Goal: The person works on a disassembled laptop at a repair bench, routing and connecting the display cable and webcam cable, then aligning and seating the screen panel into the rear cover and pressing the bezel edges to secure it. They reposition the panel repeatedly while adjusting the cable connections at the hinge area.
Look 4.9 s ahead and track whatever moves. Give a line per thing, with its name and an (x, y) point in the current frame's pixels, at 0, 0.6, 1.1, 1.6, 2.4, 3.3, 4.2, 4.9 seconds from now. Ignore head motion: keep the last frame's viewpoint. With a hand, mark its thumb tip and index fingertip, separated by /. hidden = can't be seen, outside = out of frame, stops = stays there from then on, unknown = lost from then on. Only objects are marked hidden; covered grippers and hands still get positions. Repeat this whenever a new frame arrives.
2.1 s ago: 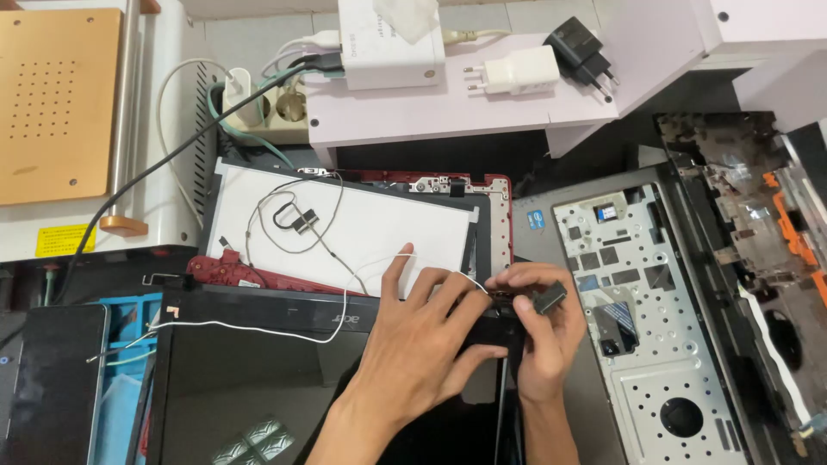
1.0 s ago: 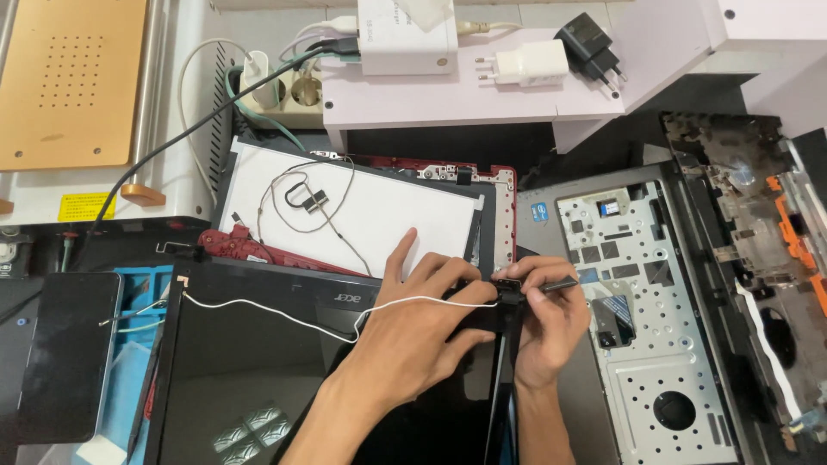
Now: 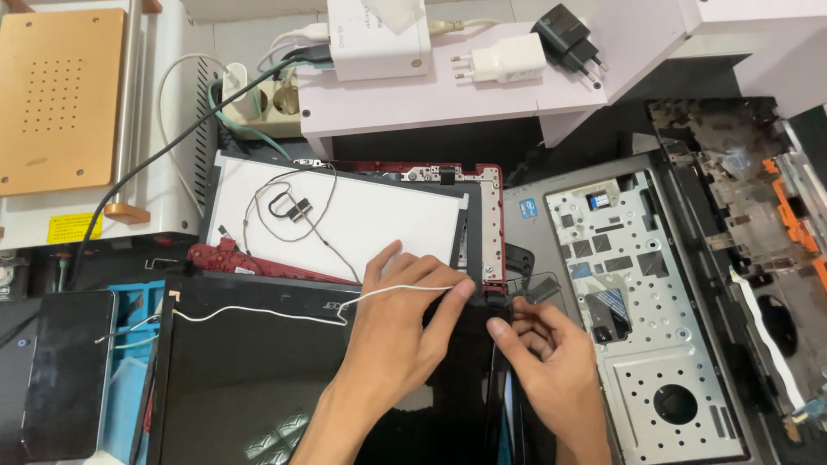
black Acer laptop screen with bezel: (329, 387) (336, 391) (349, 391) (362, 390) (376, 396) (359, 402) (334, 384) (338, 385)
thin white antenna cable: (342, 322) (348, 298) (408, 273) (400, 272) (352, 302) (370, 309) (340, 331) (313, 287)
black display cable with flat connector: hidden hidden hidden (484, 272) (495, 285) hidden hidden hidden
left hand: (462, 290)/(463, 289) (478, 288)/(476, 290) (544, 339)/(530, 286) (509, 271)/(498, 265) (519, 295)/(510, 283) (510, 294)/(508, 282) (471, 324)/(467, 283) (425, 326)/(423, 291)
right hand: (498, 325)/(507, 309) (495, 341)/(528, 309) (492, 349)/(514, 300) (483, 352)/(516, 305) (485, 349)/(510, 319) (484, 351)/(503, 323) (526, 340)/(524, 335) (538, 350)/(515, 315)

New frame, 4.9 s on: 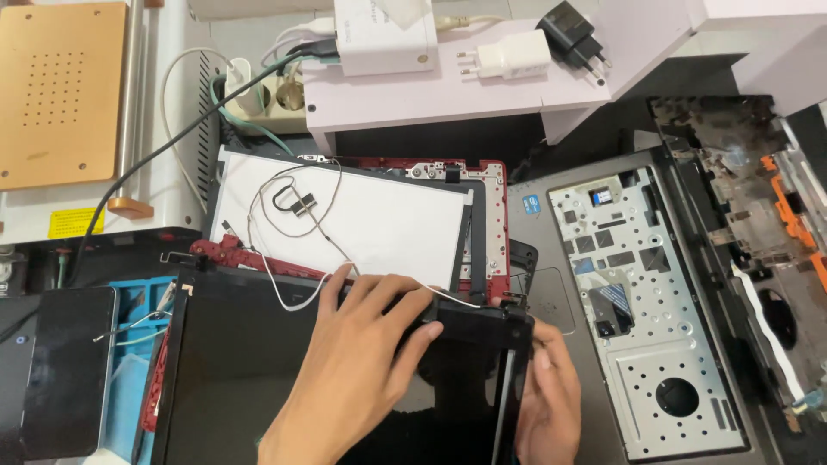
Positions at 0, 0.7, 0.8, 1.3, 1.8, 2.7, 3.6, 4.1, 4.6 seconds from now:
black Acer laptop screen with bezel: (342, 390) (341, 404) (344, 401) (346, 400) (345, 400) (340, 400) (334, 397) (334, 408) (340, 393)
thin white antenna cable: (317, 291) (306, 305) (321, 291) (499, 281) (460, 278) (486, 293) (477, 324) (360, 392) (396, 359)
left hand: (432, 330)/(429, 295) (420, 352)/(414, 294) (439, 357)/(422, 303) (493, 366)/(472, 320) (494, 382)/(485, 332) (499, 376)/(481, 347) (444, 360)/(439, 321) (356, 355)/(368, 303) (333, 368)/(332, 312)
right hand: (543, 354)/(520, 319) (533, 405)/(503, 324) (525, 403)/(498, 324) (488, 356)/(520, 311) (494, 347)/(513, 307) (479, 352)/(493, 310) (468, 361)/(484, 312) (518, 338)/(491, 314) (478, 384)/(488, 337)

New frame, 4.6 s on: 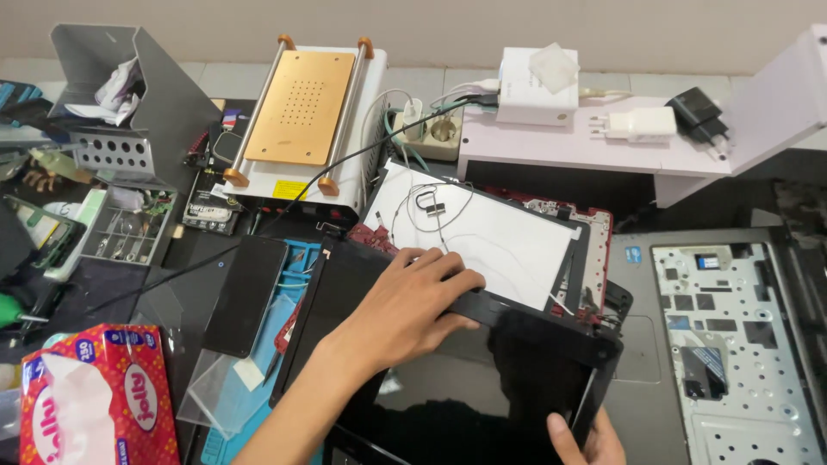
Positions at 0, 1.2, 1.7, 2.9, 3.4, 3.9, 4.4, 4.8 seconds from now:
black Acer laptop screen with bezel: (442, 371) (454, 348) (493, 302) (456, 342) (463, 324) (452, 325) (443, 325) (436, 326)
thin white antenna cable: (558, 304) hidden hidden outside stops
black display cable with flat connector: hidden hidden hidden hidden (301, 455) (291, 432) (288, 437) (317, 418)
left hand: (471, 328)/(479, 285) (325, 357)/(349, 332) (372, 370)/(385, 380) (417, 423)/(410, 381) (322, 421)/(307, 412) (311, 408)/(300, 387) (310, 402)/(295, 403) (319, 401)/(308, 389)
right hand: (557, 412)/(571, 373) (541, 396)/(561, 336) (636, 392)/(649, 362) (373, 414)/(374, 358) (381, 415)/(381, 369) (372, 419)/(379, 368) (371, 413)/(376, 367) (370, 416)/(368, 360)

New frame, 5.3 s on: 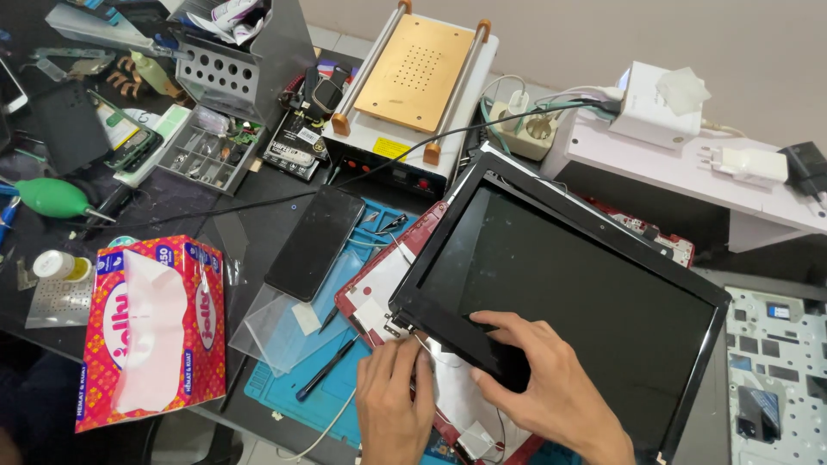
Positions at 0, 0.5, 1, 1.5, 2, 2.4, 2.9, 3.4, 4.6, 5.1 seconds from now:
black display cable with flat connector: (413, 375) hidden hidden hidden hidden hidden hidden hidden (406, 378) (392, 385)
left hand: (425, 358)/(421, 339) (416, 364)/(415, 332) (416, 361)/(413, 335) (418, 362)/(415, 335) (419, 363)/(419, 336) (416, 363)/(418, 341) (420, 373)/(422, 342) (415, 352)/(416, 342) (417, 363)/(408, 336) (407, 369)/(395, 349)
right hand: (478, 377)/(476, 312) (474, 373)/(460, 289) (477, 376)/(460, 313) (473, 380)/(449, 292) (470, 377)/(443, 272) (471, 375)/(448, 265) (469, 375)/(450, 263) (467, 374)/(446, 279) (451, 362)/(441, 295) (444, 348)/(444, 294)

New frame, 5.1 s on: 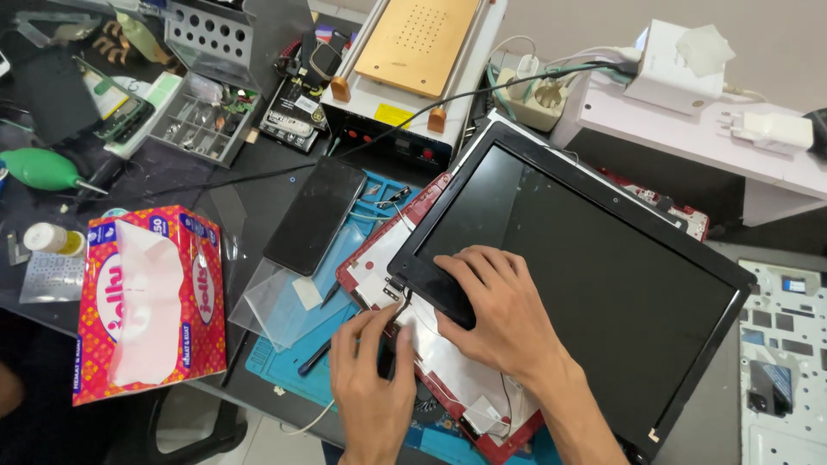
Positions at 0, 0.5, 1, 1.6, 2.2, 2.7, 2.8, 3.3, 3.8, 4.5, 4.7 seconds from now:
black Acer laptop screen with bezel: (571, 276) (567, 267) (553, 262) (551, 261) (568, 266) (571, 268) (569, 269) (570, 269) (569, 271) (576, 276) (573, 278)
black display cable with flat connector: (388, 349) (388, 323) (388, 323) (385, 307) (391, 296) (391, 296) (390, 296) (389, 295) (389, 296) (390, 298) (373, 334)
right hand: (442, 312)/(442, 256) (445, 309)/(451, 239) (456, 320)/(445, 241) (461, 326)/(449, 234) (467, 335)/(447, 236) (463, 332)/(444, 229) (462, 333)/(443, 229) (463, 334)/(443, 228) (460, 329)/(437, 239) (458, 330)/(438, 250) (456, 327)/(438, 262)

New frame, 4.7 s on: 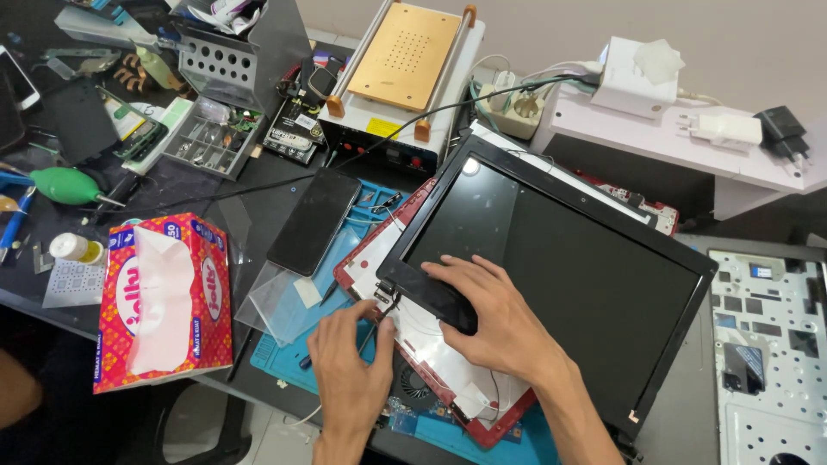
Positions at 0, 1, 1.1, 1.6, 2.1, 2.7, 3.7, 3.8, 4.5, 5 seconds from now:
black Acer laptop screen with bezel: (549, 275) (540, 276) (540, 275) (531, 274) (536, 276) (536, 276) (541, 277) (540, 272) stops
black display cable with flat connector: (371, 338) (373, 330) (371, 332) (370, 326) (367, 324) (370, 320) (373, 329) stops
left hand: (387, 324)/(372, 303) (394, 314)/(383, 309) (394, 315)/(383, 310) (388, 306)/(373, 306) (392, 304)/(363, 285) (387, 302)/(369, 289) (390, 309)/(376, 301) (387, 308)/(375, 300) (386, 320)/(371, 305) (384, 317)/(370, 311)
right hand: (446, 327)/(426, 268) (430, 324)/(421, 279) (431, 324)/(423, 280) (430, 326)/(424, 269) (441, 337)/(411, 254) (438, 337)/(408, 240) (440, 338)/(411, 239) (440, 336)/(410, 236) (438, 337)/(405, 232) (436, 339)/(401, 240)

